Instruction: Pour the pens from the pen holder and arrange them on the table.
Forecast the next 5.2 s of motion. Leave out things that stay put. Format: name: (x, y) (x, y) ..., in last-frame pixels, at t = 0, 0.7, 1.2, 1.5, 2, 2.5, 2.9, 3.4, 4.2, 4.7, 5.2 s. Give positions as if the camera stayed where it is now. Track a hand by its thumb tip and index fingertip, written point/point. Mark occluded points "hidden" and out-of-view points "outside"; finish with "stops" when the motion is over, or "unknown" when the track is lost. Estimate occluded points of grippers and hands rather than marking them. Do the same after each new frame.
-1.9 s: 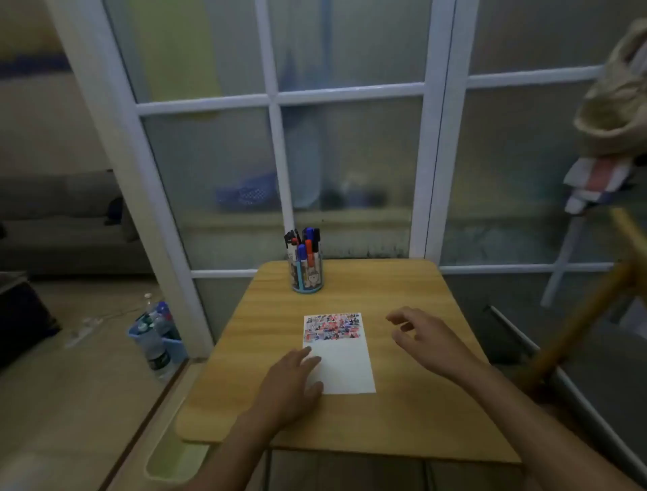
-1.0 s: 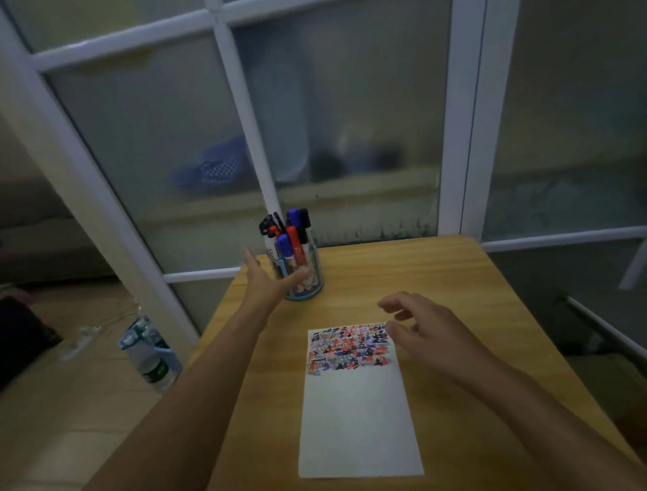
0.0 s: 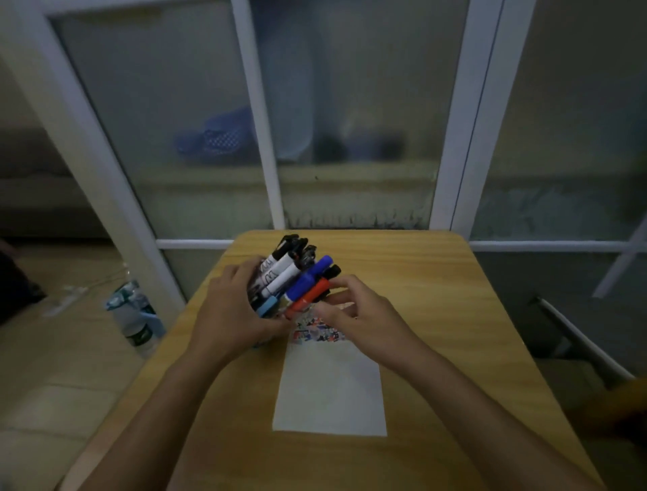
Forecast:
blue pen holder: (263, 306) (279, 298) (268, 295) (248, 289) (253, 297) (258, 303) (258, 307) (260, 309) (257, 306) (242, 296) (233, 294)
red and white marker: (305, 300) (330, 292) (327, 289) (340, 304) (331, 313) (335, 311) hidden hidden hidden (320, 315) (320, 315)
white marker with black cap: hidden hidden hidden (337, 314) (335, 324) (338, 324) hidden hidden hidden (325, 328) (325, 328)
thick marker with blue cap: (287, 299) (300, 300) (288, 295) (274, 293) (277, 303) (281, 314) (283, 318) (286, 319) (275, 311) (323, 272) (340, 296)
white marker with black cap: hidden hidden hidden hidden hidden hidden hidden hidden hidden (314, 285) (334, 306)
thick marker with blue cap: (317, 268) (332, 275) (319, 272) (288, 267) (297, 278) (306, 290) (312, 295) (314, 296) (293, 280) (281, 270) (265, 272)
left hand: (295, 326)/(266, 260) (304, 319)/(284, 250) (295, 316)/(271, 249) (276, 308)/(244, 247) (278, 317)/(255, 251) (279, 329)/(267, 256) (279, 336)/(275, 260) (281, 337)/(279, 259) (285, 330)/(269, 260) (266, 317)/(245, 256) (253, 313)/(233, 256)
right hand: (317, 301)/(320, 281) (331, 291)/(335, 284) (355, 281)/(355, 271) (372, 301)/(371, 296) (360, 319)/(360, 306) (346, 327)/(349, 297) (323, 311)/(322, 285) (339, 300)/(332, 288) (305, 322)/(305, 288) (366, 278)/(360, 265) (368, 300)/(369, 292)

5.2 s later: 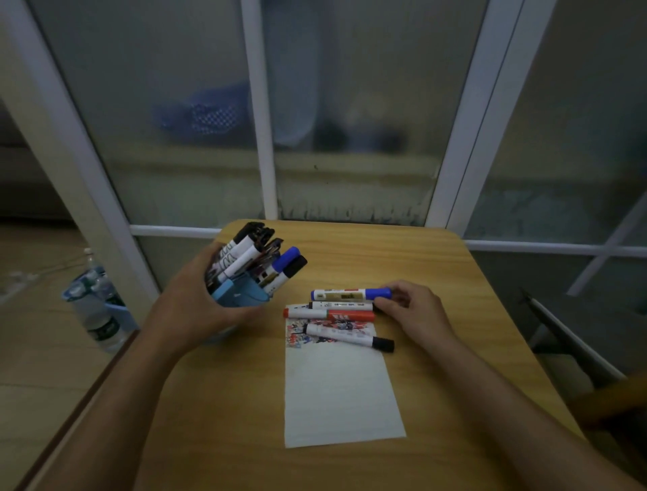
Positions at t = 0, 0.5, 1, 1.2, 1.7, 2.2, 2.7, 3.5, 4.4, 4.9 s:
blue pen holder: (235, 290) (238, 292) (241, 295) (243, 297) (243, 296) (256, 307) (279, 318) (220, 292) (237, 296) (239, 297)
red and white marker: (329, 315) (327, 329) (327, 330) stops
white marker with black cap: (349, 337) (335, 363) (344, 342) (345, 344) (347, 352) stops
thick marker with blue cap: (351, 295) (342, 304) (342, 307) (342, 308) (340, 314) stops
white marker with black cap: (348, 306) (343, 311) (342, 319) (342, 319) stops
bunch of three black and red markers: hidden hidden hidden hidden hidden (268, 281) (313, 297) (378, 273) (345, 298) (337, 296)
bunch of red and black markers and thin pens: hidden hidden hidden hidden hidden hidden hidden (229, 260) (246, 265) (250, 267)
thick marker with blue cap: (275, 267) (279, 272) (284, 276) (286, 278) (284, 276) (298, 287) (282, 281) (258, 271) (274, 277) (277, 281)
bunch of black, blue and white markers: (282, 277) (286, 282) (291, 286) (293, 288) (292, 286) hidden hidden (264, 280) (280, 286) (283, 290)
left hand: (259, 312)/(235, 248) (263, 314)/(241, 249) (268, 319)/(241, 249) (272, 320)/(241, 247) (273, 319)/(238, 246) (283, 327)/(249, 250) (307, 338)/(275, 259) (251, 312)/(201, 246) (266, 316)/(223, 246) (269, 320)/(227, 246)
right hand: (375, 298)/(376, 290) (337, 361)/(335, 299) (344, 340)/(338, 316) (344, 343)/(339, 317) (333, 355)/(327, 312) (309, 302)/(320, 271) (327, 266)/(339, 260) (399, 258)/(400, 258) (366, 281)/(350, 280) (342, 273)/(337, 265)

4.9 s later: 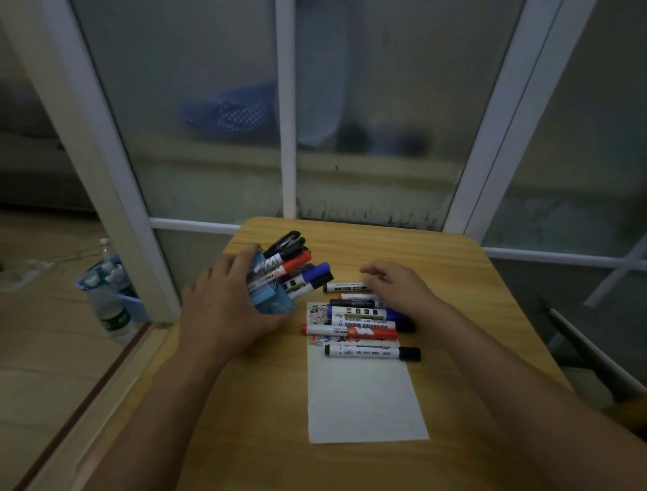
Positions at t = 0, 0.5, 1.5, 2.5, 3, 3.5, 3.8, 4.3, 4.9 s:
blue pen holder: (265, 293) (267, 297) (264, 298) (250, 283) stops
bunch of red and black markers and thin pens: (277, 263) (282, 268) (278, 273) (332, 227) (360, 262) (355, 269) (352, 265) (350, 273) (343, 278)
thick marker with blue cap: (302, 278) (306, 286) hidden (293, 276) (288, 270) stops
bunch of black, blue and white markers: (308, 288) (311, 294) hidden (300, 285) stops
left hand: (294, 316)/(255, 242) (295, 318)/(260, 244) (290, 321)/(262, 246) (277, 315)/(247, 239) stops
right hand: (363, 274)/(357, 265) (308, 236)/(304, 223) (286, 273)/(269, 238) (350, 240)/(337, 223) (372, 274)/(366, 266) (372, 273)/(354, 262) (364, 275)/(356, 269) (347, 269)/(347, 270) (343, 269)/(336, 259)

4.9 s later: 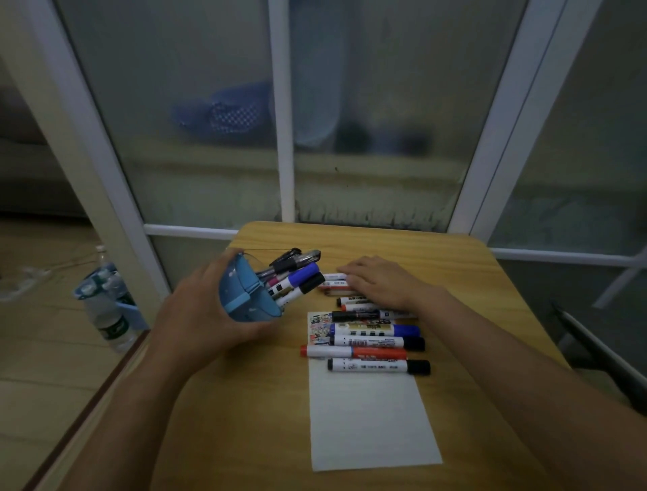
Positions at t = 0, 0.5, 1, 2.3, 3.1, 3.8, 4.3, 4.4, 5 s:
blue pen holder: (244, 292) (243, 292) (243, 296) (236, 289) (235, 289) (237, 290) (239, 293) (239, 297) (223, 308)
bunch of thin black gel pens: (289, 263) (288, 264) (283, 269) (372, 266) (359, 268) (352, 267) (377, 270) stops
thick marker with blue cap: (289, 280) (289, 282) (284, 290) (281, 276) (281, 274) (283, 277) (282, 285) (287, 285) (269, 297)
bunch of black, blue and white markers: (297, 292) (298, 292) (289, 303) (291, 285) (290, 284) (292, 288) (287, 297) (285, 304) (264, 315)
left hand: (274, 328)/(239, 248) (273, 329)/(240, 249) (272, 333)/(240, 250) (266, 326)/(234, 248) (266, 326)/(233, 249) (266, 326)/(235, 248) (268, 332)/(239, 250) (271, 334)/(241, 251) (254, 348)/(221, 257)
right hand: (345, 275)/(337, 264) (345, 278)/(339, 266) (273, 276)/(274, 242) (391, 263)/(380, 254) (373, 260)/(362, 258) (366, 259)/(356, 255) (282, 267)/(275, 256) (281, 285)/(276, 264) (258, 300)/(263, 277)

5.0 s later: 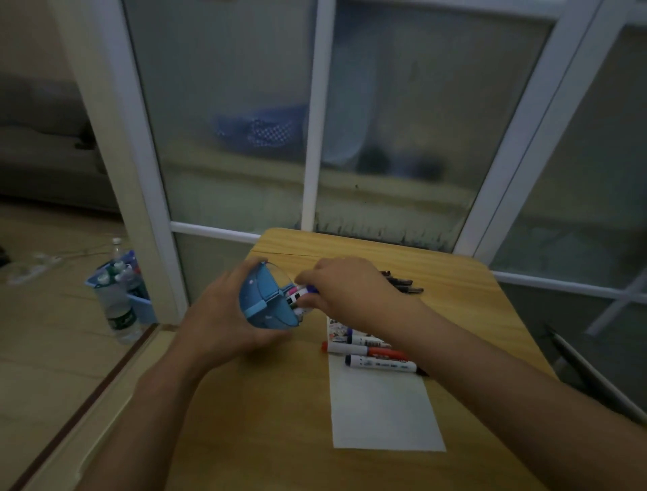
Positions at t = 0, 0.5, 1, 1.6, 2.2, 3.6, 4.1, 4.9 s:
blue pen holder: (264, 300) (256, 317) (273, 307) (256, 301) (252, 287) (265, 287) (265, 290) (259, 287)
thick marker with blue cap: (303, 294) hidden hidden (361, 308) (394, 275) (375, 292) stops
bunch of black, blue and white markers: (298, 309) (300, 336) (295, 340) (269, 328) (267, 300) (279, 312) (289, 307) (396, 260)
left hand: (289, 336)/(265, 255) (270, 328)/(260, 266) (285, 306)/(274, 276) (262, 293)/(248, 269) (247, 275)/(242, 264) (270, 277)/(256, 256) (273, 276)/(259, 257) (262, 261)/(245, 255)
right hand: (294, 295)/(296, 277) (288, 309)/(318, 315) (288, 315)/(311, 333) (383, 310)/(382, 332) (403, 278)/(399, 266) (264, 321)/(272, 298) (289, 309)/(288, 310) (413, 268)/(407, 265)

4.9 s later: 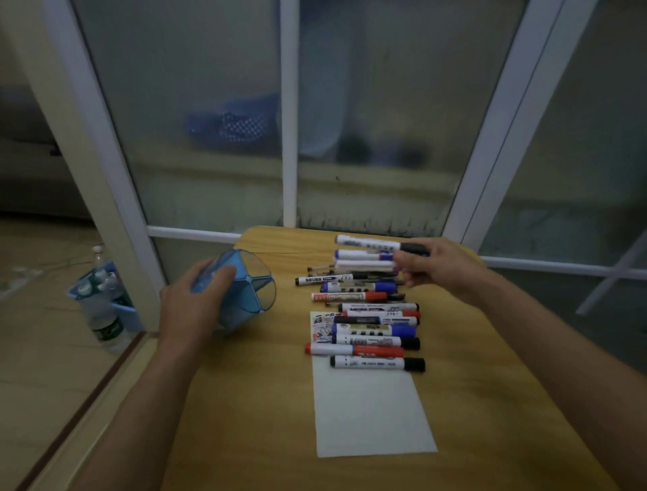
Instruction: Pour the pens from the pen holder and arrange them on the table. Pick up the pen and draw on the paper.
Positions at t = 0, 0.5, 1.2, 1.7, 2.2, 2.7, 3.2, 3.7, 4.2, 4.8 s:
blue pen holder: (236, 291) (244, 249) (270, 243) stops
sheet of paper with scribbles: (368, 381) (368, 381) (368, 381) (368, 381) (368, 381) (368, 381) (368, 381) (366, 376) (380, 437) (427, 464)
red and white marker: (355, 350) (355, 350) (355, 350) (355, 350) (355, 350) (355, 350) (355, 350) (352, 342) (362, 341) (368, 346)
white marker with black cap: (377, 363) (377, 363) (377, 363) (377, 363) (377, 363) (377, 363) (377, 363) (367, 352) (374, 348) (391, 342)
bunch of black, blue and white markers: (376, 253) (358, 230) (347, 253) (346, 257) (343, 259) (344, 258) (361, 260) stops
left hand: (232, 264)/(218, 258) (225, 218)/(241, 231) (252, 217)/(266, 227) (296, 239)/(282, 212) (363, 361)/(374, 309) (355, 365)/(365, 305) (332, 371)/(336, 341) (346, 396)/(339, 356) (359, 468)/(357, 398) outside/(390, 417)
right hand: (396, 260)/(390, 257) (372, 232)/(366, 230) (359, 252)/(352, 252) (359, 250)/(349, 244) (355, 247)/(346, 249) (358, 244)/(351, 239) (459, 364)/(442, 334) (379, 357)/(366, 339) (384, 351)/(377, 334) (403, 341)/(398, 330)

